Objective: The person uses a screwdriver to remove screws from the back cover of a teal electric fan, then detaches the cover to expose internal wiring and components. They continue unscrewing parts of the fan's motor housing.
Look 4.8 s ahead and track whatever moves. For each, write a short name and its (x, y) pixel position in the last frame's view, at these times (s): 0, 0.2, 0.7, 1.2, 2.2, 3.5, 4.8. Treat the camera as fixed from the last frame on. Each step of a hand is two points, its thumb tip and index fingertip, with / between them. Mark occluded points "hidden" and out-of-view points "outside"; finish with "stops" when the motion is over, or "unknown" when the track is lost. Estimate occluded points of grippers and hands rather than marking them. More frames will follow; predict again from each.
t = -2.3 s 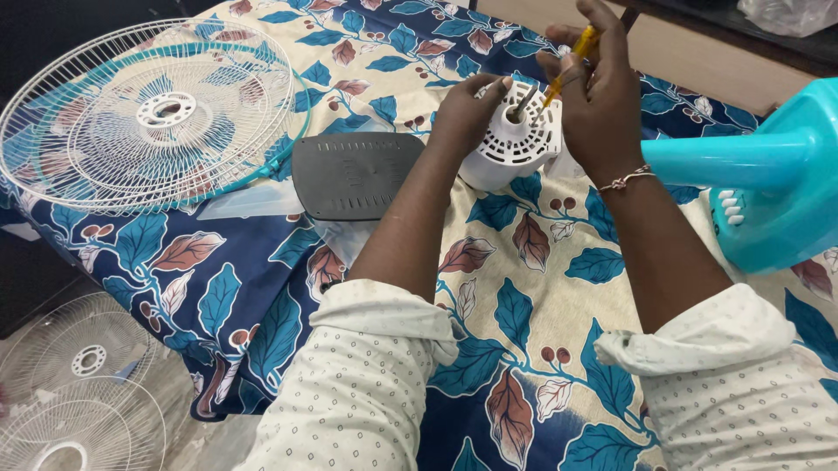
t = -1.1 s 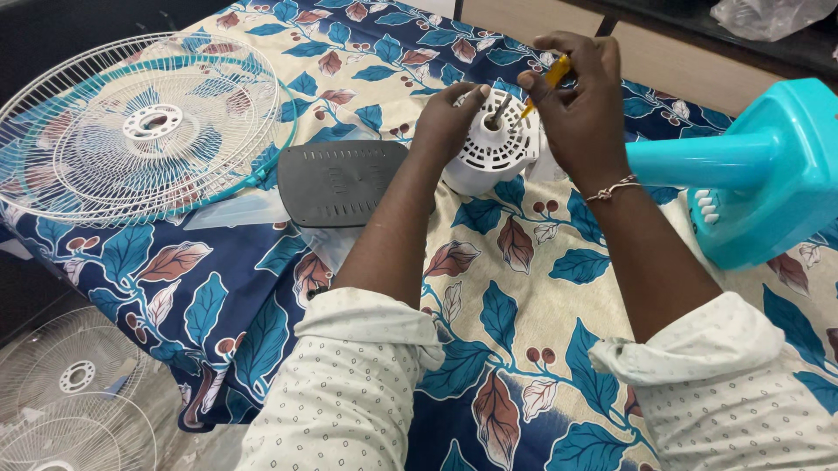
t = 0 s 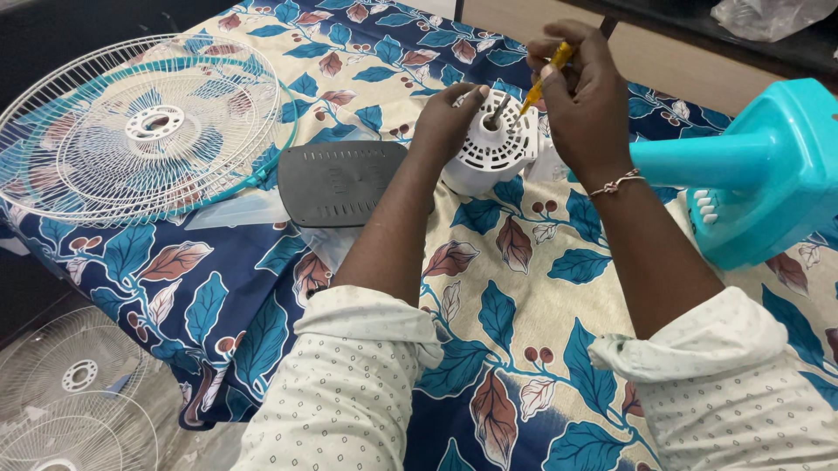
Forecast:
yellow-handled screwdriver: (545, 80) (542, 77) (549, 80) (528, 120) (506, 126) (519, 119) (509, 129)
right hand: (543, 65)/(546, 22) (529, 81)/(544, 41) (531, 74)/(551, 19) (507, 132)/(527, 113) (505, 147)/(525, 120) (509, 138)/(517, 111) (501, 141)/(528, 116)

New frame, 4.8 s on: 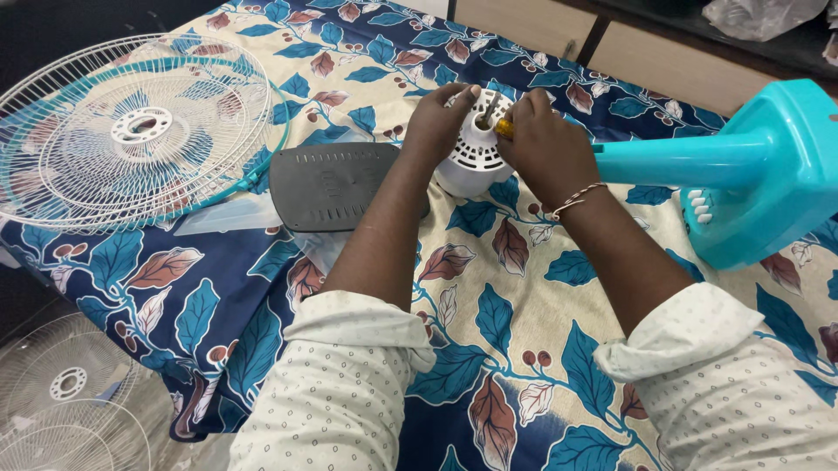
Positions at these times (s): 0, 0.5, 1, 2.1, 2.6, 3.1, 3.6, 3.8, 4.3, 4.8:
yellow-handled screwdriver: (504, 127) (492, 181) (438, 237) (517, 105) (516, 106) (516, 106) (510, 108) (508, 109) (490, 113) (496, 107)
right hand: (495, 139)/(523, 114) (473, 180)/(486, 165) (430, 250)/(430, 234) (506, 96)/(528, 74) (503, 92)/(533, 79) (498, 93)/(537, 85) (493, 91)/(532, 85) (494, 93)/(531, 88) (475, 105)/(493, 77) (488, 98)/(492, 64)

